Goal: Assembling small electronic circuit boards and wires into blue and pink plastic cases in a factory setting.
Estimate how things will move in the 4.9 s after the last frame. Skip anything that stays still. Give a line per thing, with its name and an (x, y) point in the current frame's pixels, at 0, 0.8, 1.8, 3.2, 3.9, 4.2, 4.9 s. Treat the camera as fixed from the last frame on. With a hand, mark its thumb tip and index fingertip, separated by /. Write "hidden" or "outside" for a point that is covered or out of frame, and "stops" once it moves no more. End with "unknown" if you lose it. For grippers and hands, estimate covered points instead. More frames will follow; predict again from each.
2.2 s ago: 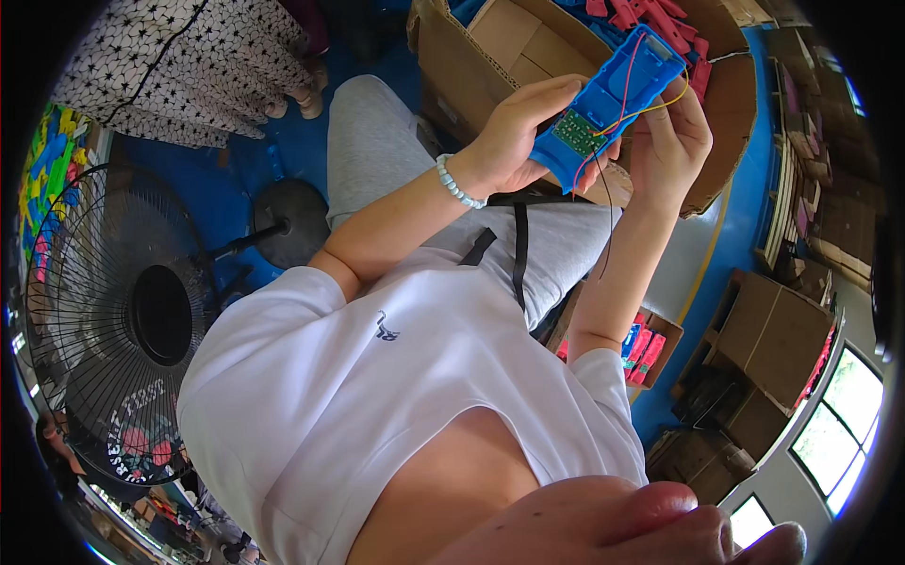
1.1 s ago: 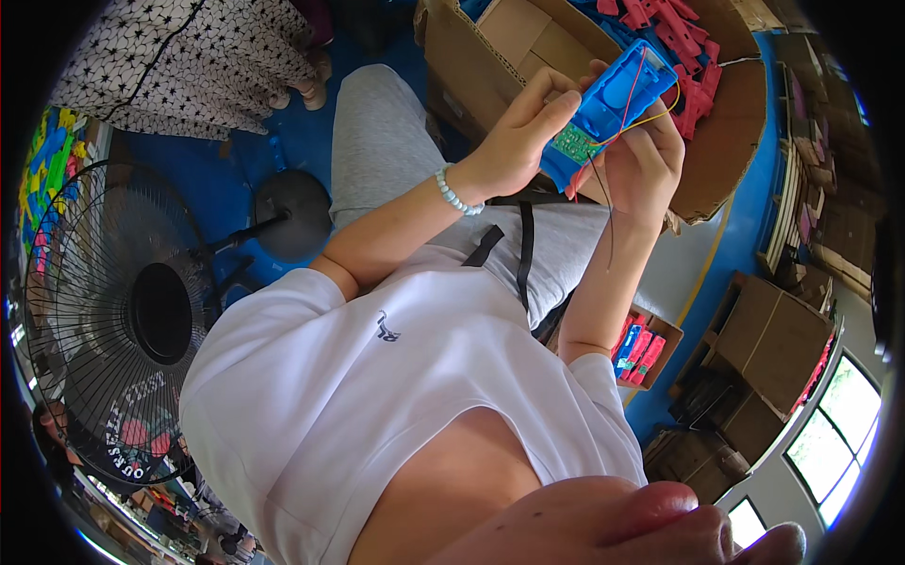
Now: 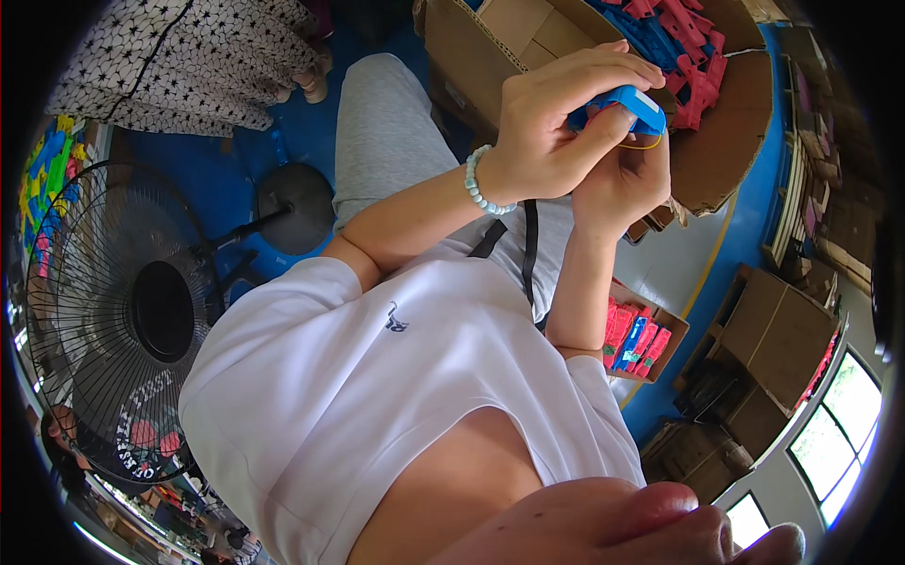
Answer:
blue plastic case with circuit board: (622, 113) (622, 110) (662, 356) (654, 348) stops
pink plastic case: hidden hidden hidden (666, 44) outside outside outside
left hand: (625, 102)/(647, 80) (618, 83)/(634, 81) (637, 161)/(658, 159) (573, 23)/outside outside outside (656, 38)/(662, 17)
right hand: (601, 114)/(620, 88) (615, 140)/(633, 114) (642, 372)/(651, 374) (688, 48)/(693, 26) (673, 113)/(682, 121) (686, 114)/(694, 118) (683, 44)/(679, 27)

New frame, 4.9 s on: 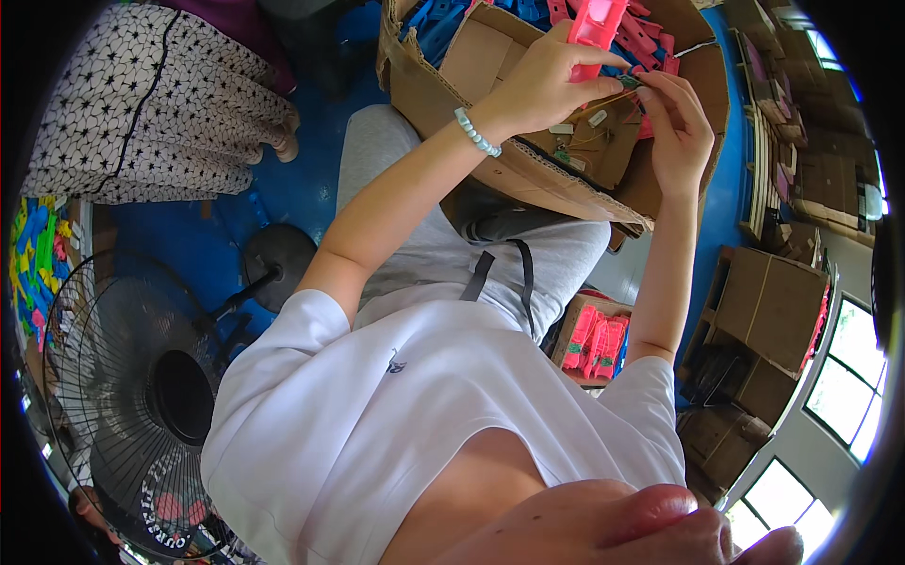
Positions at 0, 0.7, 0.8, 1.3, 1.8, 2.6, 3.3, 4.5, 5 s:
pink plastic case: (595, 31) (574, 54) (582, 61) (601, 82) (603, 85) (611, 89) (616, 103) (619, 119) (610, 112)
green circuit board with wires: (629, 82) (627, 84) (621, 96) (585, 101) (585, 105) (598, 112) (598, 129) (599, 146) (596, 131)
left hand: (620, 90)/(624, 66) (592, 76)/(603, 54) (577, 56)/(574, 9) (577, 67)/(588, 37) (582, 86)/(586, 42) (586, 89)/(590, 41) (588, 115)/(598, 73) (596, 129)/(608, 83) (590, 112)/(602, 67)
right hand: (644, 90)/(640, 74) (649, 97)/(641, 86) (647, 103)/(638, 92) (611, 103)/(610, 91) (606, 105)/(615, 89) (623, 122)/(634, 103) (627, 130)/(636, 106) (608, 136)/(625, 96) (612, 129)/(620, 92)

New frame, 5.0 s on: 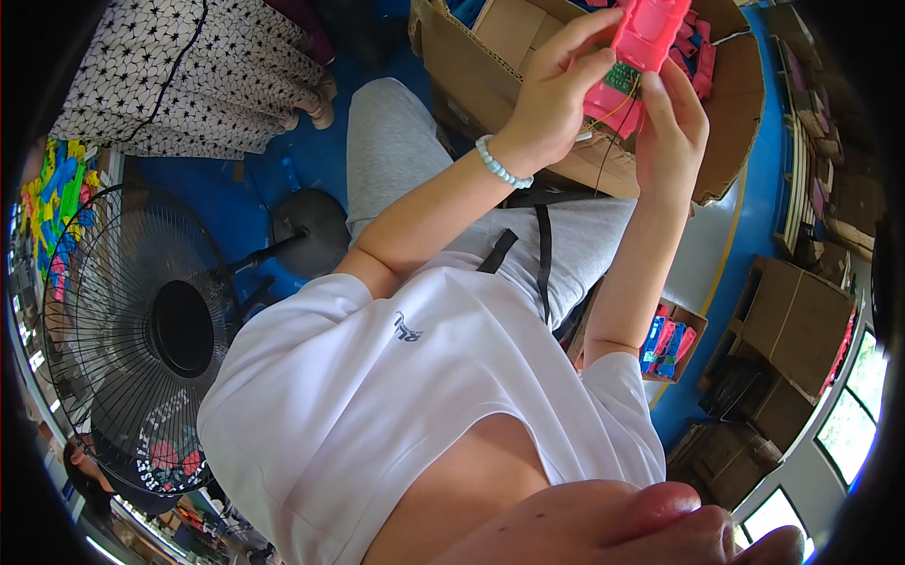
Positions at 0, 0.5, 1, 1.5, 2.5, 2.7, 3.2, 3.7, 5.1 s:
pink plastic case: (635, 59) (616, 32) (615, 94) (604, 113) (614, 116) (622, 135) (710, 259) (654, 140) (662, 254)
green circuit board with wires: (622, 78) (620, 41) (595, 135) (584, 152) (592, 153) (592, 169) (630, 273) (606, 179) hidden
left hand: (613, 53)/(623, 15) (599, 3)/outside (610, 92)/(634, 71) (605, 113)/(628, 93) (599, 99)/(636, 96) (604, 102)/(647, 131) (666, 262)/(682, 274) (625, 113)/(649, 165) (638, 251)/(650, 240)
right hand: (638, 77)/(646, 47) (618, 125)/(616, 106) (687, 91)/(690, 79) (676, 89)/(677, 78) (675, 82)/(676, 57) (667, 96)/(678, 76) (682, 98)/(685, 86) (676, 102)/(682, 85) (634, 271)/(644, 244)

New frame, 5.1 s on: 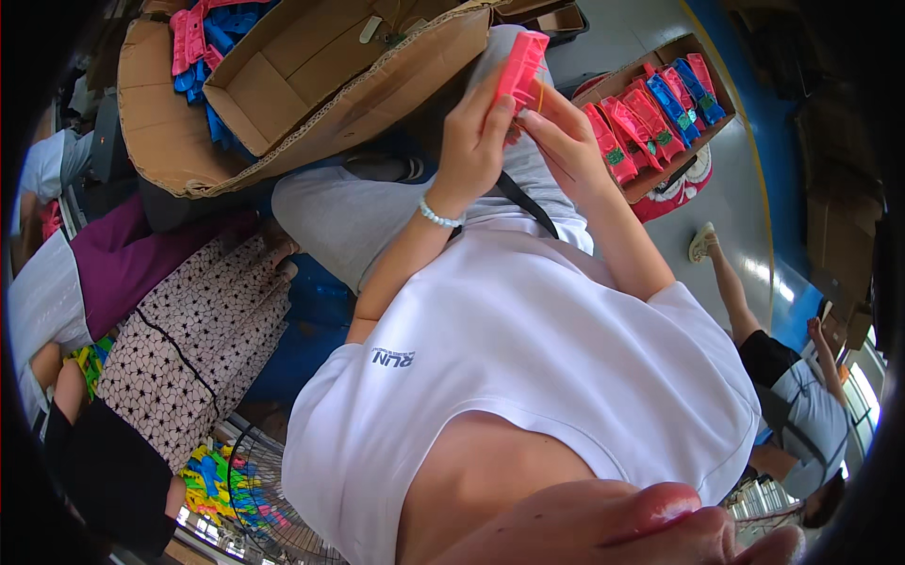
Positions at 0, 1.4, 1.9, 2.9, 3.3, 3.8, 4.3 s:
pink plastic case: (519, 78) (678, 94) stops
green circuit board with wires: hidden hidden hidden (238, 17) (242, 10) outside outside
left hand: (508, 99)/(513, 70) (310, 118)/(298, 84) (314, 110)/(293, 100) (228, 30)/(223, 22) (229, 18)/(232, 13) outside outside
right hand: (530, 117)/(516, 77) (672, 134)/(679, 111) outside outside/(231, 7) outside outside outside

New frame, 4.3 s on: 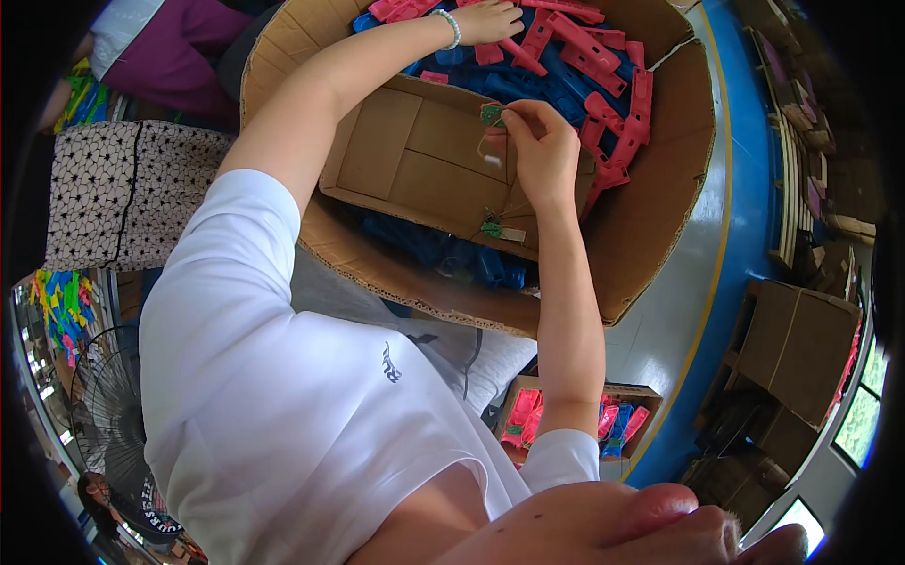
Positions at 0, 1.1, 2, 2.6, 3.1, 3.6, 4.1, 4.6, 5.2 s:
pink plastic case: hidden (488, 55) (365, 137) (384, 153) (335, 148) (367, 248) (381, 281) (388, 293) (405, 299)
green circuit board with wires: (492, 114) (469, 95) (370, 181) (386, 182) (371, 147) (365, 285) (366, 315) (379, 322) (391, 334)
left hand: (502, 33)/(506, 27) (443, 70)/(474, 38) (333, 183)/(341, 135) (328, 180)/(337, 109) (314, 163)/(336, 89) (345, 263)/(387, 203) (371, 291)/(399, 245) (337, 298)/(402, 265) (328, 310)/(395, 335)
right hand: (505, 113)/(500, 106) (501, 92)/(497, 81) (394, 173)/(410, 131) (426, 173)/(435, 141) (427, 223)/(430, 195) (456, 222)/(445, 212) (410, 235)/(392, 231) (445, 214)/(461, 162) (441, 211)/(440, 186)

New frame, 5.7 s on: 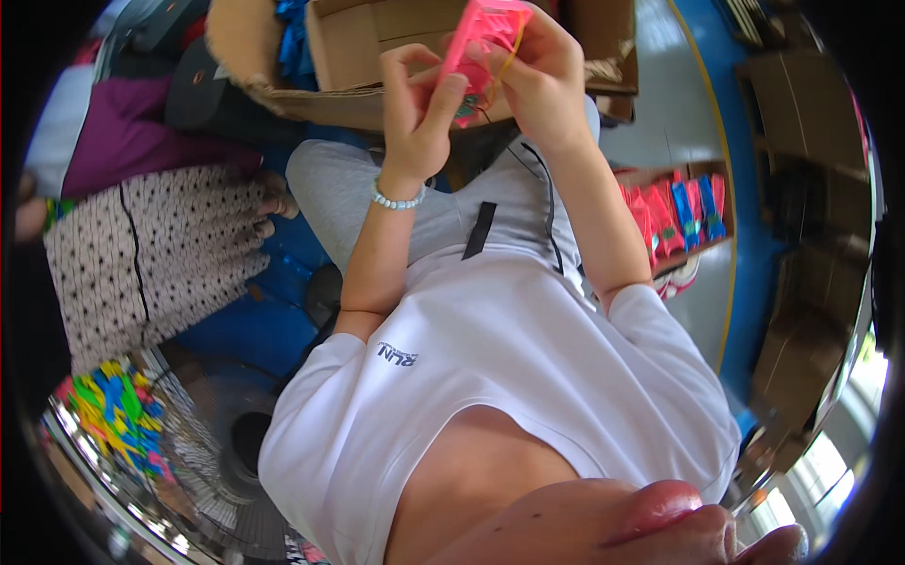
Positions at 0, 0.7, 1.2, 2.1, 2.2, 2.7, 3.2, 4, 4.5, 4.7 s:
pink plastic case: (484, 51) (585, 186) (679, 208) hidden hidden hidden hidden hidden hidden hidden
green circuit board with wires: hidden hidden hidden (490, 47) (469, 26) outside outside outside outside outside
small green circuit board with yellow wire: hidden hidden hidden hidden hidden (450, 10) outside (417, 26) stops
left hand: (460, 75)/(433, 54) (576, 182)/(589, 165) (453, 78)/(461, 54) (407, 75)/(404, 65) (407, 62)/(404, 52) (424, 5)/outside outside outside outside outside
right hand: (473, 43)/(471, 13) (573, 199)/(590, 167) (680, 211)/(691, 194) (487, 53)/(485, 44) (463, 29)/(460, 28) outside outside outside outside outside

